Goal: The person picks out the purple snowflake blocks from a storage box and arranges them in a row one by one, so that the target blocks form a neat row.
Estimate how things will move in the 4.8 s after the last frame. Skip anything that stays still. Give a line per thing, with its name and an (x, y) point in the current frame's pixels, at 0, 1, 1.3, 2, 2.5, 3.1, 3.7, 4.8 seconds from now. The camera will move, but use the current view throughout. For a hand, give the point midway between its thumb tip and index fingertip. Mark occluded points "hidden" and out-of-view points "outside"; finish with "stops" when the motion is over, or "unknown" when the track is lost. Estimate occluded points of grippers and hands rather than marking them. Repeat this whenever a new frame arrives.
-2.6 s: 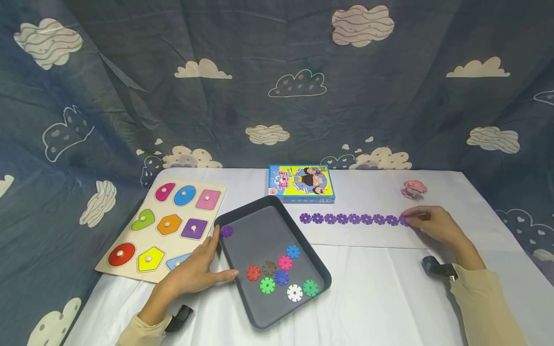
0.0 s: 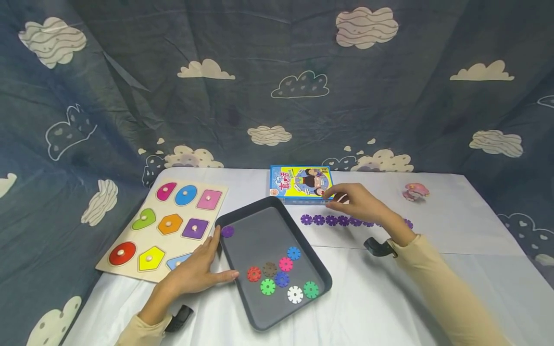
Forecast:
purple snowflake block: (228, 232) (228, 232) (228, 232) (227, 232) (239, 235) (239, 234) (248, 232) (314, 201)
right hand: (332, 203) (268, 215) (256, 219) (238, 232) (248, 236) (250, 238) (255, 237) (319, 202)

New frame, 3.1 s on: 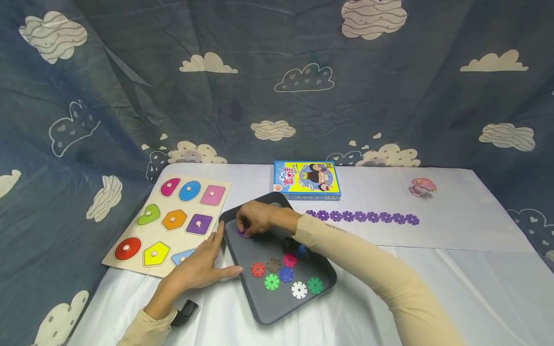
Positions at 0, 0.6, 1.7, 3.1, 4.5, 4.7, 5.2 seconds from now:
purple snowflake block: (243, 231) (252, 228) (319, 198) (413, 207) (426, 221) stops
right hand: (254, 234) (258, 233) (323, 198) (415, 204) (430, 218) stops

